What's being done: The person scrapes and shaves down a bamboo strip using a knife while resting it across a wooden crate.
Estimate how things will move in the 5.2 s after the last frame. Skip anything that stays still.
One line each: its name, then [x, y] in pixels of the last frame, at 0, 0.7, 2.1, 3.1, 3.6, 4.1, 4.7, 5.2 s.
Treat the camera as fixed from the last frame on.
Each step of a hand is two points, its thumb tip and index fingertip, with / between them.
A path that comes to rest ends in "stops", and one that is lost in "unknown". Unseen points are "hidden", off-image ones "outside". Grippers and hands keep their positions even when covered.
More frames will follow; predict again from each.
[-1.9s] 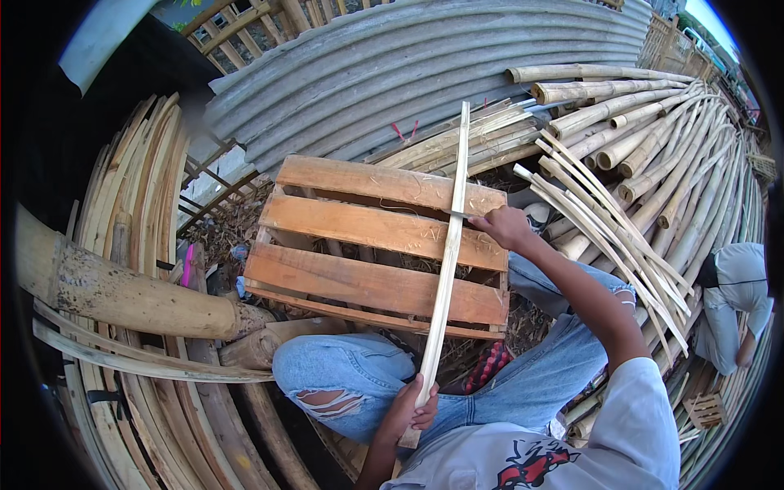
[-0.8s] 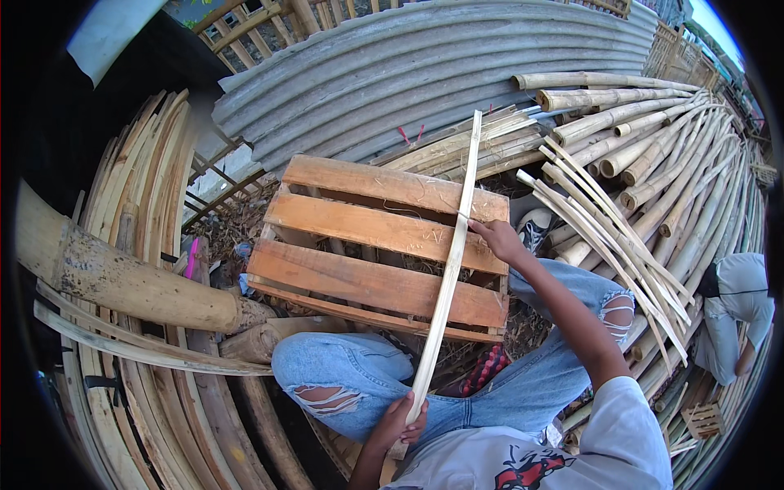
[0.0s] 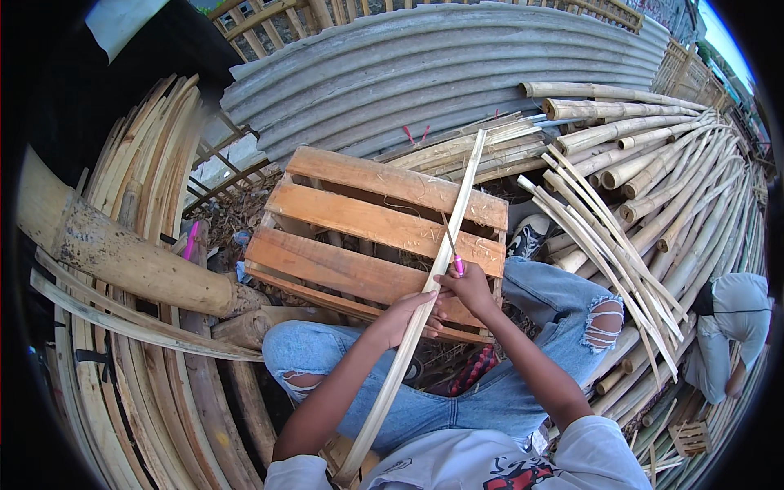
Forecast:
long pale bamboo strip: [428, 301] [433, 302] [440, 304] [433, 309] [444, 317] [443, 313] stops
knife with pink handle: [456, 255] [450, 292] [449, 312] [453, 287] [454, 301] [464, 286] [469, 273] [481, 224]
left hand: [432, 292]/[437, 305] [432, 330]/[428, 335] [435, 350]/[428, 355] [426, 356]/[423, 362] [429, 371]/[426, 379] [426, 384]/[423, 389] [421, 393]/[417, 399] [422, 397]/[421, 399]
right hand: [438, 275]/[453, 280] [449, 295]/[468, 301] [451, 314]/[471, 316] [453, 292]/[472, 298] [452, 306]/[474, 308] [467, 284]/[485, 289] [468, 278]/[486, 280] [487, 236]/[493, 241]

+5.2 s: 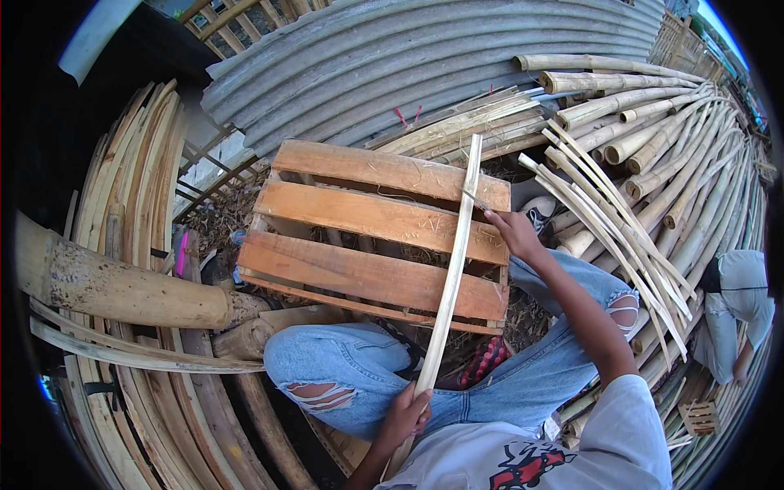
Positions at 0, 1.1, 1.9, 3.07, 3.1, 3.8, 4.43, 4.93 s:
long pale bamboo strip: [447, 300] [429, 259] [398, 237] [416, 250] [417, 250] [423, 261] [428, 267] [419, 252]
knife with pink handle: [483, 207] [460, 199] [429, 149] [470, 130] [477, 122] [495, 116] [513, 119] [535, 109]
left hand: [431, 393]/[431, 395] [444, 265]/[443, 268] [415, 243]/[408, 242] [429, 261]/[422, 260] [431, 261]/[423, 261] [434, 269]/[427, 268] [439, 279]/[432, 278] [433, 268]/[429, 268]
right hand: [490, 219]/[496, 224] [458, 210]/[471, 226] [424, 161]/[451, 169] [464, 134]/[487, 149] [470, 124]/[492, 141] [490, 119]/[511, 132] [508, 129]/[527, 144] [535, 113]/[544, 143]

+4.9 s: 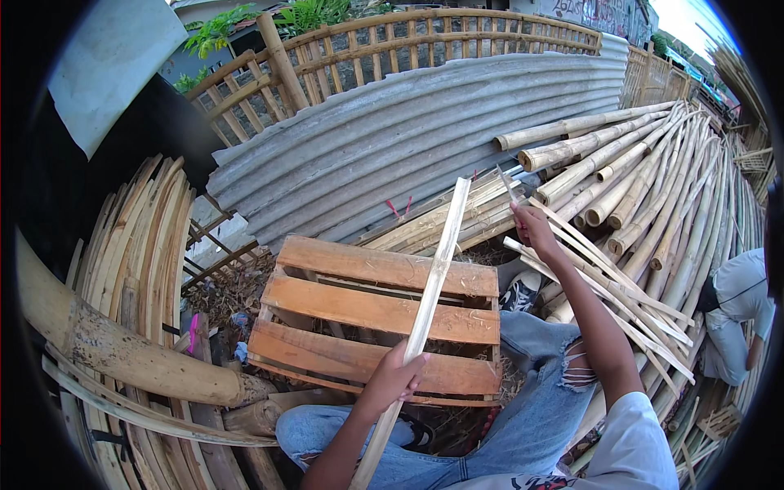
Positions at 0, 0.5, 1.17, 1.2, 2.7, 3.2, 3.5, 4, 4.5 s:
knife with pink handle: [512, 198] [470, 234] [458, 238] [472, 225] [445, 274] [517, 213] [515, 200] [432, 287] [451, 227]
left hand: [428, 356]/[425, 356] [429, 347]/[421, 365] [417, 348]/[412, 370] [416, 347]/[412, 370] [421, 354]/[403, 363] [436, 359]/[418, 367] [429, 356]/[416, 364] [414, 348]/[399, 352] [418, 356]/[406, 363]
right hand: [512, 203]/[523, 229] [468, 241]/[489, 255] [462, 248]/[481, 263] [468, 238]/[486, 254] [447, 268]/[470, 277] [511, 216]/[517, 219] [516, 204]/[521, 223] [432, 286]/[457, 289] [447, 238]/[470, 255]

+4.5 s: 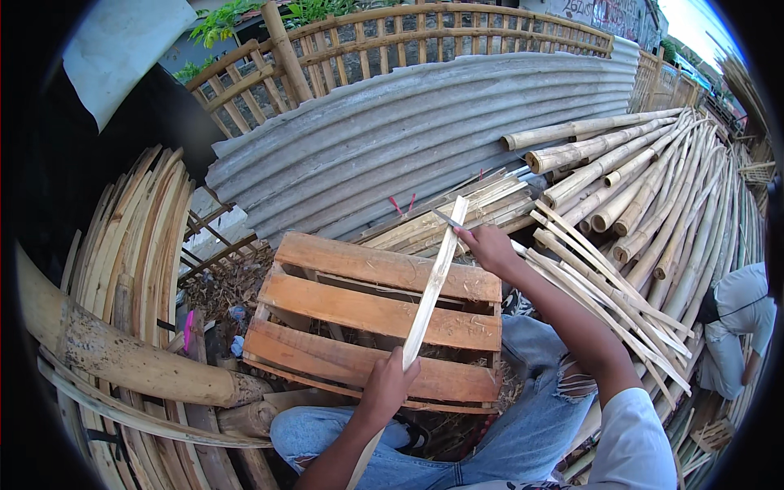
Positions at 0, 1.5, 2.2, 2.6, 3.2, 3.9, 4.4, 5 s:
long pale bamboo strip: [412, 348] [412, 352] [411, 352] [428, 360] [419, 350] [411, 341] stops
knife with pink handle: [458, 228] [455, 279] [451, 278] [492, 234] [526, 218] [446, 281] [439, 290] [452, 247]
left hand: [419, 361]/[406, 367] [424, 358]/[412, 362] [421, 364]/[410, 369] [432, 374]/[422, 379] [433, 357]/[423, 367] [423, 349]/[412, 358] [428, 350]/[419, 356] [424, 341]/[426, 350]
right hand: [454, 239]/[476, 257] [460, 288]/[470, 290] [462, 273]/[474, 278] [496, 249]/[503, 253] [520, 225]/[525, 233] [446, 284]/[469, 297] [433, 297]/[464, 307] [439, 260]/[448, 276]

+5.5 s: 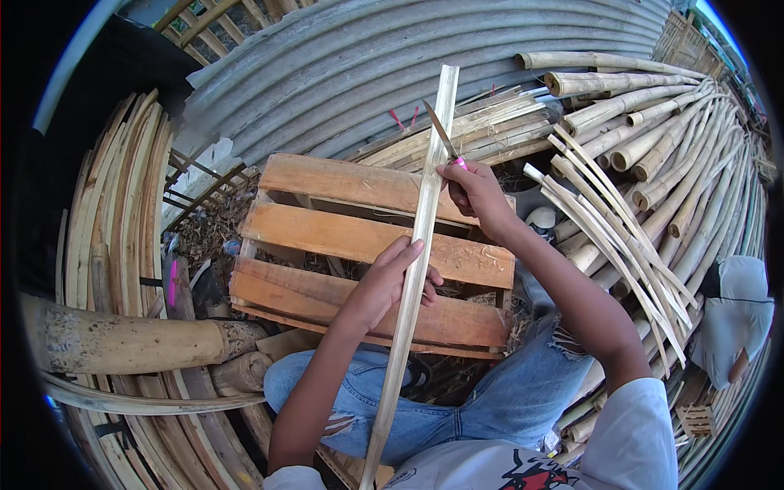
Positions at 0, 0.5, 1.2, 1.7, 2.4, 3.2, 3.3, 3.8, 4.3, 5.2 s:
long pale bamboo strip: [414, 279] [403, 281] [407, 288] [407, 288] [416, 305] [411, 301] [411, 300] [412, 298] [410, 293] [429, 298]
knife with pink handle: [454, 156] [427, 191] [431, 192] [437, 181] [571, 120] [449, 210] [445, 212] [444, 207] [444, 218] [529, 140]
left hand: [418, 240]/[429, 253] [430, 215]/[427, 219] [441, 231]/[430, 231] [441, 218]/[436, 218] [420, 220]/[440, 260] [436, 237]/[432, 241] [436, 235]/[431, 240] [437, 242]/[433, 247] [431, 245]/[430, 237] [454, 268]/[453, 270]
right hand: [443, 166]/[447, 186] [423, 200]/[452, 206] [425, 201]/[454, 198] [431, 193]/[456, 181] [568, 121]/[567, 145] [447, 224]/[460, 227] [446, 222]/[459, 227] [448, 219]/[459, 224] [450, 227]/[461, 233] [516, 151]/[520, 164]

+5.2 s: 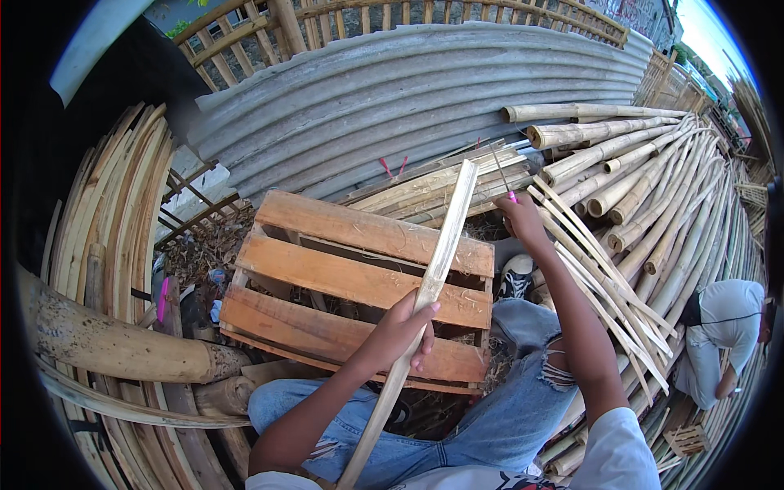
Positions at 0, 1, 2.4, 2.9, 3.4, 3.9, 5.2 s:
long pale bamboo strip: [413, 333] [382, 318] [387, 322] [386, 323] [391, 322] [390, 324] [385, 331]
knife with pink handle: [510, 191] [480, 211] [452, 233] [420, 269] [419, 276] [417, 279] [409, 275]
left hand: [437, 306]/[436, 309] [385, 260]/[392, 308] [393, 265]/[416, 283] [394, 269]/[412, 282] [397, 270]/[415, 284] [397, 271]/[415, 286] [406, 272]/[406, 288]
right hand: [497, 201]/[500, 214] [470, 214]/[483, 234] [450, 237]/[474, 250] [411, 276]/[438, 288] [416, 283]/[435, 295] [413, 284]/[432, 296] [406, 284]/[429, 282]

